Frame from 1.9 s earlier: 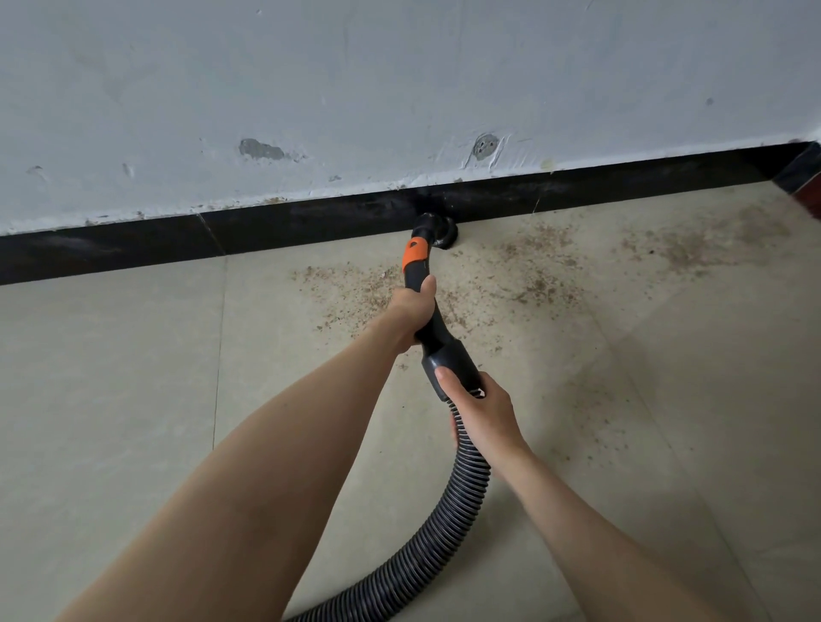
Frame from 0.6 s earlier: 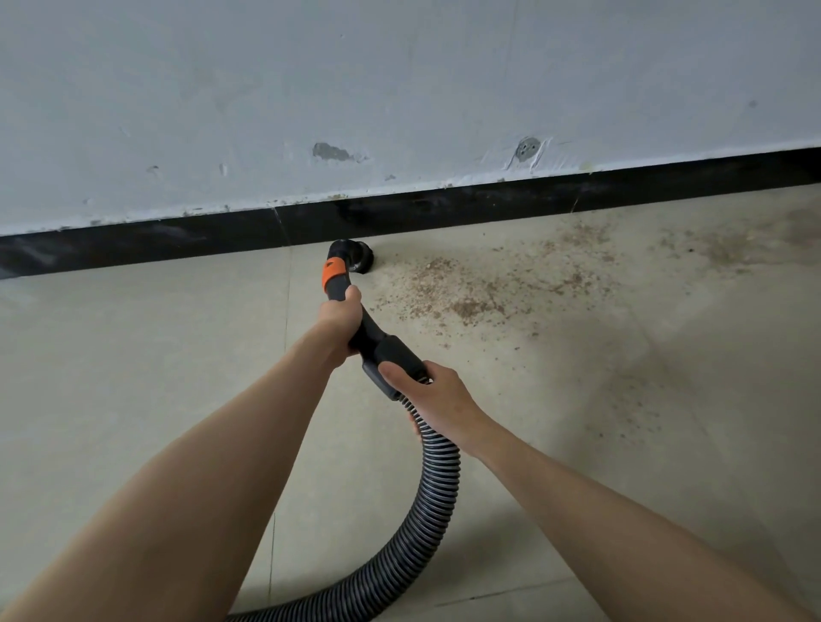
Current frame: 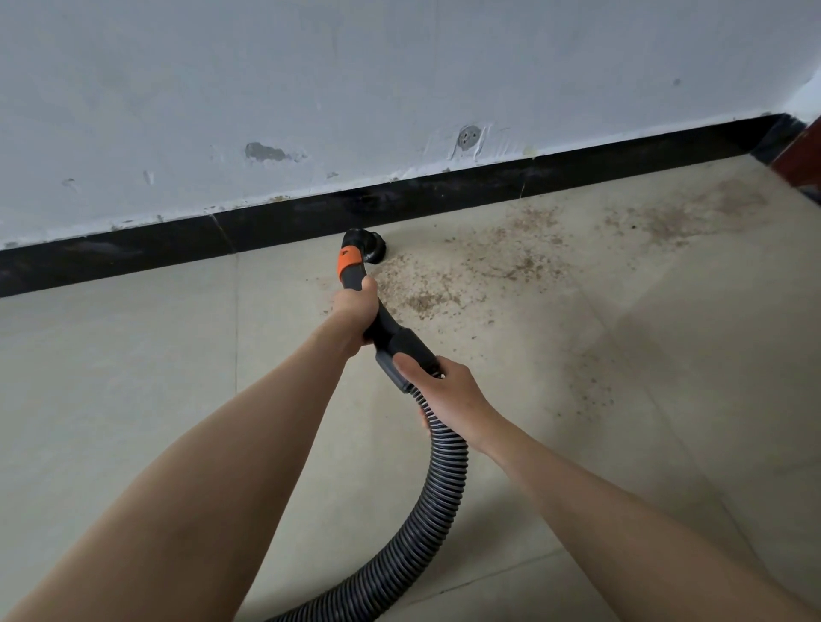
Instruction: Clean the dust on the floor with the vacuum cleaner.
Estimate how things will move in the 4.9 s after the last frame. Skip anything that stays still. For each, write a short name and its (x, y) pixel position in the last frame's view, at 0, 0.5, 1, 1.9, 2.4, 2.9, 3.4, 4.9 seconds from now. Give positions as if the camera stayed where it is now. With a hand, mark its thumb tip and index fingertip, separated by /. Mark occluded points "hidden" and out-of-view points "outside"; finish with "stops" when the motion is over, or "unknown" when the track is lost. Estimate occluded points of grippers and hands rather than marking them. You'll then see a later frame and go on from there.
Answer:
black and orange vacuum wand with hose: (380, 322) (429, 305) (466, 290) (302, 327) (361, 332) (423, 317) (477, 299) (351, 366)
left hand: (370, 280)/(370, 299) (420, 262)/(415, 283) (471, 248)/(460, 266) (304, 296)/(302, 312) (359, 300)/(362, 317) (419, 283)/(417, 303) (477, 263)/(471, 283) (345, 313)/(351, 337)
right hand: (392, 357)/(414, 384) (443, 338)/(459, 366) (471, 324)/(475, 351) (326, 355)/(362, 390) (387, 370)/(418, 405) (448, 359)/(464, 390) (492, 339)/(499, 365) (366, 411)/(386, 421)

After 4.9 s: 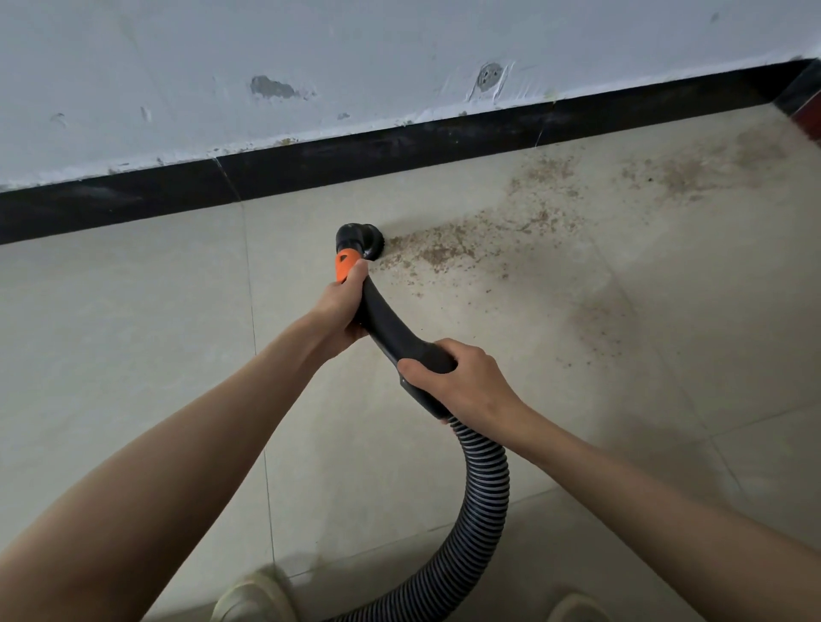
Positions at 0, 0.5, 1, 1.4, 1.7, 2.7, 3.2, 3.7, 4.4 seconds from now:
black and orange vacuum wand with hose: (378, 317) (432, 300) (499, 276) (502, 260) (428, 274) (409, 348) (459, 331) (515, 299) (487, 279)
left hand: (369, 265)/(373, 289) (418, 248)/(417, 274) (497, 225)/(488, 254) (501, 209)/(491, 233) (419, 227)/(412, 249) (395, 299)/(399, 318) (447, 281)/(445, 302) (508, 249)/(502, 273) (479, 229)/(473, 250)
right hand: (399, 360)/(417, 369) (453, 343)/(462, 351) (516, 316)/(525, 329) (515, 298)/(520, 315) (449, 314)/(458, 325) (438, 396)/(455, 402) (489, 375)/(498, 390) (541, 339)/(548, 355) (503, 315)/(510, 332)

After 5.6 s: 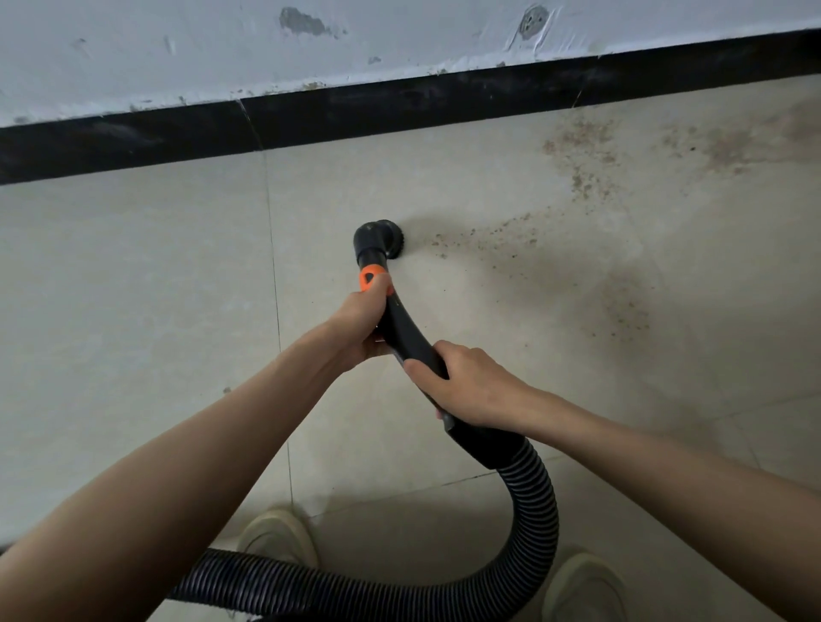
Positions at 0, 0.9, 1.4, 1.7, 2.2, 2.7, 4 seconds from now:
black and orange vacuum wand with hose: (400, 331) (370, 387) (445, 410) (435, 404) (335, 273) (387, 340) (468, 334)
left hand: (390, 281)/(398, 303) (349, 341)/(358, 357) (434, 354)/(440, 376) (419, 348)/(423, 365) (319, 229)/(325, 244) (379, 301)/(380, 323) (471, 291)/(468, 319)
right hand: (400, 359)/(426, 378) (388, 419)/(423, 435) (446, 436)/(469, 469) (441, 421)/(460, 453) (354, 306)/(381, 327) (388, 366)/(417, 379) (464, 355)/(482, 382)

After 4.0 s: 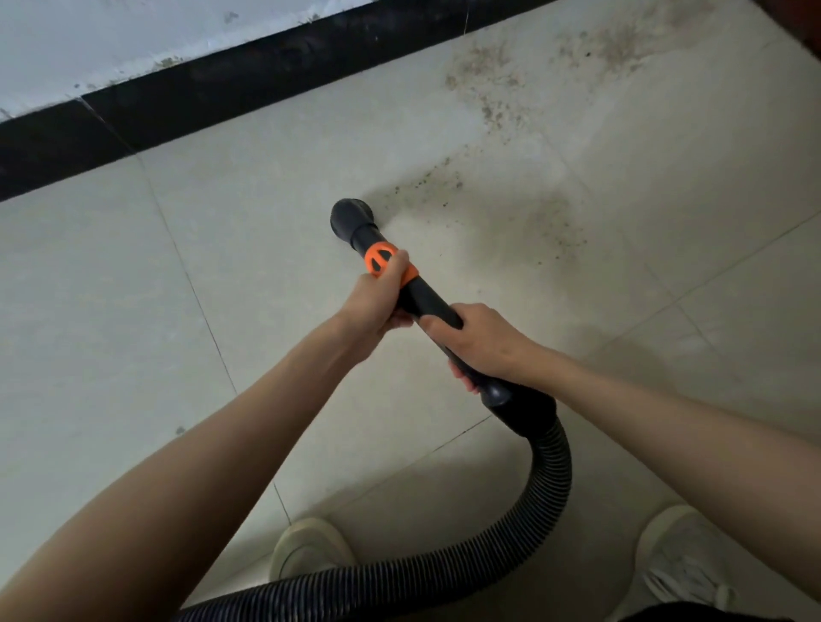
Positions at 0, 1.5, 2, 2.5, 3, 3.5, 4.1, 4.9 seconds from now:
black and orange vacuum wand with hose: (418, 298) (457, 252) (519, 318) (485, 272) (515, 235) (503, 275) (583, 291) (690, 324)
left hand: (409, 253)/(414, 282) (459, 207)/(458, 229) (526, 273)/(519, 296) (492, 226)/(490, 246) (533, 191)/(528, 208) (515, 223)/(508, 251) (619, 239)/(599, 268) (610, 308)/(615, 320)
right hand: (419, 320)/(445, 342) (453, 273)/(464, 296) (513, 341)/(522, 365) (476, 290)/(480, 315) (501, 248)/(499, 271) (493, 290)/(495, 314) (568, 296)/(558, 319) (696, 311)/(662, 338)

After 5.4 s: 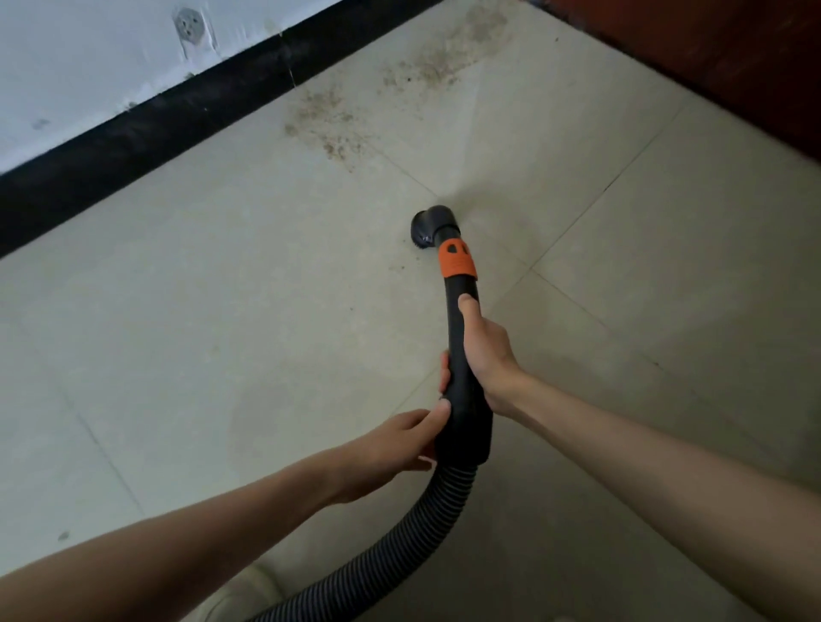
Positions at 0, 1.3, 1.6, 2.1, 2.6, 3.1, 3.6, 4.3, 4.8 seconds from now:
black and orange vacuum wand with hose: (462, 314) (403, 317) (378, 335) (380, 400) (352, 340) (320, 273) (290, 251) (262, 145) (339, 112)
left hand: (453, 398)/(467, 427) (413, 376)/(433, 396) (402, 408)/(421, 442) (411, 488)/(435, 519) (368, 414)/(388, 446) (324, 331)/(337, 353) (288, 171)/(303, 218) (243, 77)/(268, 110) (324, 75)/(344, 99)
right hand: (457, 301)/(451, 338) (394, 285)/(394, 329) (369, 309)/(377, 350) (366, 366)/(380, 411) (338, 307)/(346, 354) (318, 258)/(311, 286) (278, 242)/(285, 265) (254, 182)/(267, 212) (338, 126)/(348, 157)

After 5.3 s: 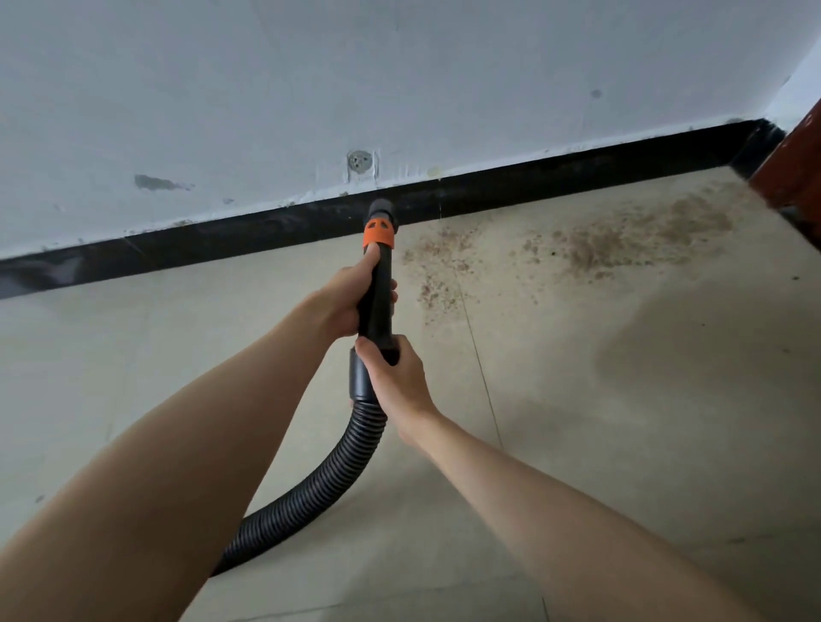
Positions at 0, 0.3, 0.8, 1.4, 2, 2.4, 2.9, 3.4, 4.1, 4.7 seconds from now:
black and orange vacuum wand with hose: (377, 295) (380, 309) (364, 298) (357, 341) (351, 403) (351, 427) (359, 346) (357, 292) (314, 259) hidden
left hand: (382, 244)/(393, 282) (383, 264)/(394, 299) (377, 252)/(383, 282) (366, 299)/(372, 329) (366, 362)/(365, 394) (370, 387)/(367, 419) (376, 308)/(372, 335) (370, 254)/(372, 281) (308, 252)/(319, 285) unknown
right hand: (352, 339)/(364, 349) (367, 354)/(379, 356) (412, 357)/(403, 361) (371, 278)/(377, 296) (377, 332)/(375, 345) (385, 354)/(383, 364) (387, 284)/(384, 294) (380, 236)/(384, 250) (319, 227)/(321, 252) unknown

